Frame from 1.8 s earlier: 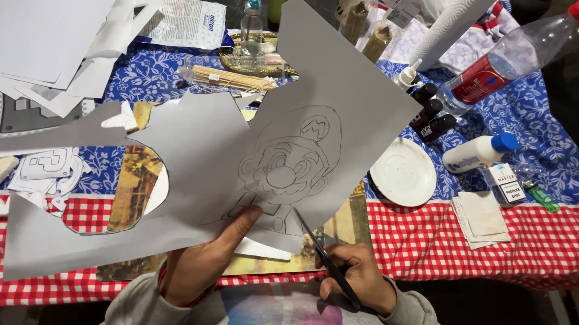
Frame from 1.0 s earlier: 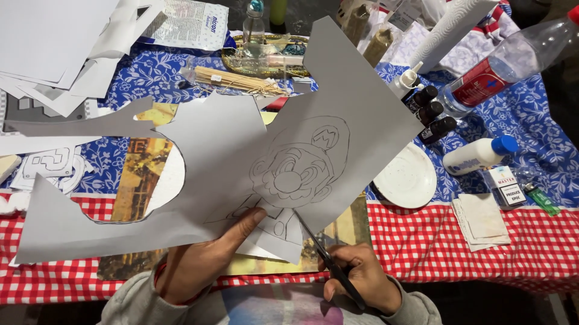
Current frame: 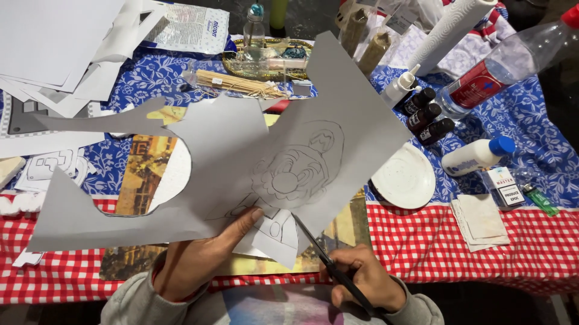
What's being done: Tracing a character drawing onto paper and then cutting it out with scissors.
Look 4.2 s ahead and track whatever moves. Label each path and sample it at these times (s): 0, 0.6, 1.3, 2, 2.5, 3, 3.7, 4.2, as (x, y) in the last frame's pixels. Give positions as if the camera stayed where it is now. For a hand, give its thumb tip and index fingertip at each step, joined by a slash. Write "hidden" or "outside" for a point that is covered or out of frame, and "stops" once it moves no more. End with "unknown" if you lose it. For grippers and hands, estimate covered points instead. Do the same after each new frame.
white paper with Mario drawing: (259, 168) (273, 175) (274, 189) (259, 214) (276, 216) (276, 216) (287, 219) (286, 219)
black-handled scissors: (329, 264) (416, 170) (385, 141) (367, 264) (351, 264) (343, 262) (341, 275) (342, 276)
left hand: (257, 217)/(257, 208) (279, 234)/(281, 211) (254, 223)/(259, 198) (246, 205)/(252, 189) (256, 219)/(254, 209) (254, 223)/(255, 209) (259, 231)/(268, 213) (248, 231)/(264, 213)
right hand: (337, 299)/(327, 275) (355, 187)/(371, 159) (340, 176)/(352, 142) (356, 290)/(347, 268) (341, 285)/(320, 257) (328, 281)/(329, 282) (319, 280)/(319, 271) (318, 270)/(319, 259)

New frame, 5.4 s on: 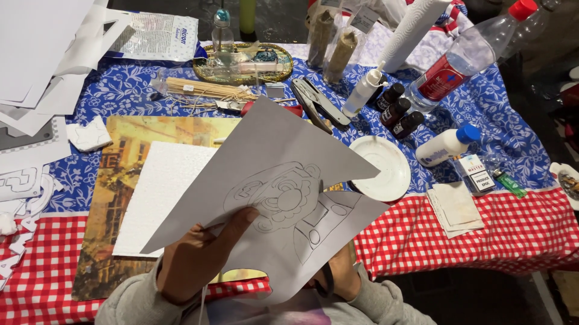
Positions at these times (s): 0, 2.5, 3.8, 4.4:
white paper with Mario drawing: (270, 217) (286, 219) (285, 219) (273, 222)
black-handled scissors: (327, 271) hidden hidden (327, 191)
left hand: (225, 232)/(245, 213) (271, 222)/(277, 216) (270, 227)/(275, 220) (258, 217)/(262, 209)
right hand: (302, 255)/(307, 249) (296, 294)/(292, 283) unknown

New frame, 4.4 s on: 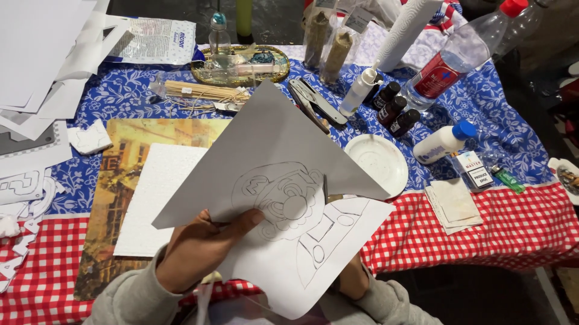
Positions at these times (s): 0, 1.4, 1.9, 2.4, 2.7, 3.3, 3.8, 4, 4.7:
white paper with Mario drawing: (271, 223) (241, 235) (230, 238) (223, 239) (214, 232) (212, 222) (207, 217) stops
black-handled scissors: (326, 192) (322, 231) (323, 241) (329, 253) (335, 255) (339, 249) (347, 244) (347, 245) (346, 239)
left hand: (256, 218)/(261, 210) (236, 224)/(239, 195) (230, 223)/(232, 198) (223, 222)/(203, 214) (219, 218)/(228, 198) (223, 207)/(213, 192) (226, 202)/(231, 176) (225, 206)/(233, 177) (230, 208)/(243, 181)
right hand: (321, 245)/(316, 229) (316, 265)/(313, 264) (317, 275)/(327, 273) (322, 274)/(320, 264) (333, 274)/(333, 268) (344, 273)/(345, 265) (355, 269)/(352, 258) (359, 266)/(351, 255) (355, 256)/(357, 249)

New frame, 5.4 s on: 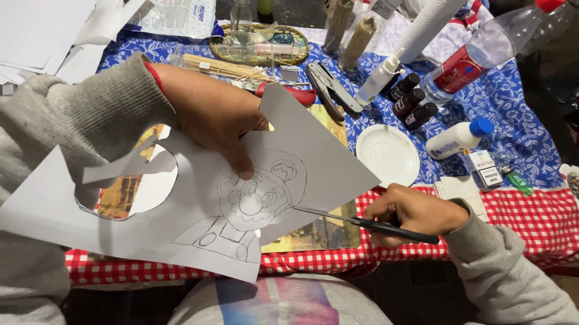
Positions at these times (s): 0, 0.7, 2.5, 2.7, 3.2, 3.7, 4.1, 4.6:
white paper with Mario drawing: (225, 186) (263, 210) (275, 217) (275, 217) (275, 218) (266, 223) (254, 229) (246, 233)
black-handled scissors: (361, 222) (335, 206) hidden (342, 267) (344, 275) (327, 220) (327, 226) (331, 235)
left hand: (246, 179)/(276, 154) (255, 193)/(262, 179) (262, 209)/(268, 200) (258, 213)/(268, 204) (267, 205)/(267, 200) (261, 206)/(262, 202) (255, 208)/(253, 207) (252, 217)/(232, 214)
right hand: (381, 249)/(379, 241) (325, 249)/(320, 220) unknown

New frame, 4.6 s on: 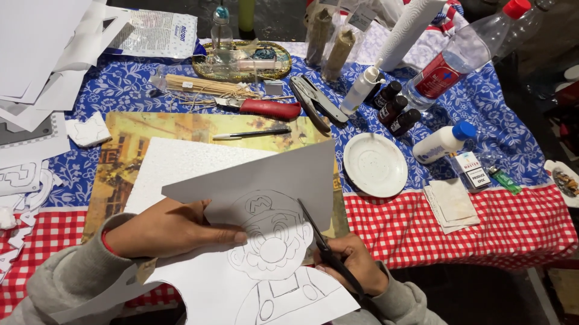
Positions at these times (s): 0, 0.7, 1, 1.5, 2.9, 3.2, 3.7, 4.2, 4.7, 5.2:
white paper with Mario drawing: (238, 256) (232, 260) (233, 260) (232, 262) (227, 266) (224, 265) (222, 260) (281, 179) (282, 181) (252, 175)
black-handled scissors: (326, 250) (330, 247) (330, 243) (330, 239) (335, 237) (333, 235) (333, 231) (340, 222) (328, 241) (328, 243)
left hand: (242, 240)/(223, 237) (238, 241)/(222, 229) (237, 243)/(245, 218) (238, 247)/(255, 210) (243, 252)/(256, 227) (242, 253)/(250, 228) (240, 250)/(253, 225) (83, 98)/(128, 118) (251, 220)/(271, 217) (205, 194)/(201, 184)
right hand: (316, 269)/(320, 264) (328, 265)/(326, 260) (333, 266)/(329, 257) (333, 261)/(333, 255) (343, 257)/(337, 246) (340, 254)/(336, 242) (342, 254)/(339, 241) (330, 240)/(330, 239) (315, 261)/(316, 261) (318, 261)/(321, 268)

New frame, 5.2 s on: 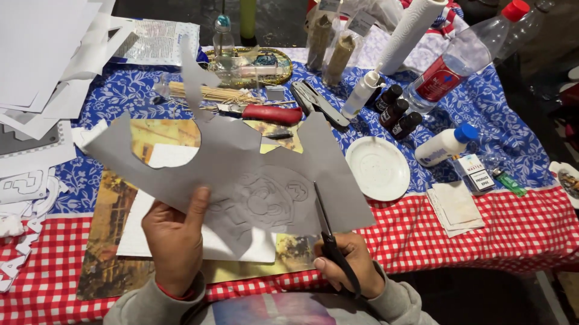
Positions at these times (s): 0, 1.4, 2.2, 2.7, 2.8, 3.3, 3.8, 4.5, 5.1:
white paper with Mario drawing: (252, 173) (239, 181) (234, 184) (234, 186) (240, 184) (247, 182) (250, 181) (261, 173) (266, 173)
black-handled scissors: (328, 241) (323, 235) (324, 237) (325, 238) (327, 237) (329, 238) (329, 238) (332, 230) (334, 229)
left hand: (206, 192)/(202, 183) (214, 201)/(207, 185) (209, 202)/(205, 186) (206, 199)/(207, 187) (210, 199)/(213, 186) (224, 208)/(225, 194) (224, 205)/(227, 192) (230, 195)/(237, 179) (231, 192)/(244, 169)
right hand: (318, 259)/(322, 266) (314, 255)/(312, 257) (317, 256)/(315, 254) (319, 259)/(323, 259) (319, 257)/(321, 257) (321, 258)/(322, 255) (322, 259)/(323, 257) (327, 252)/(327, 249) (328, 251)/(330, 248)

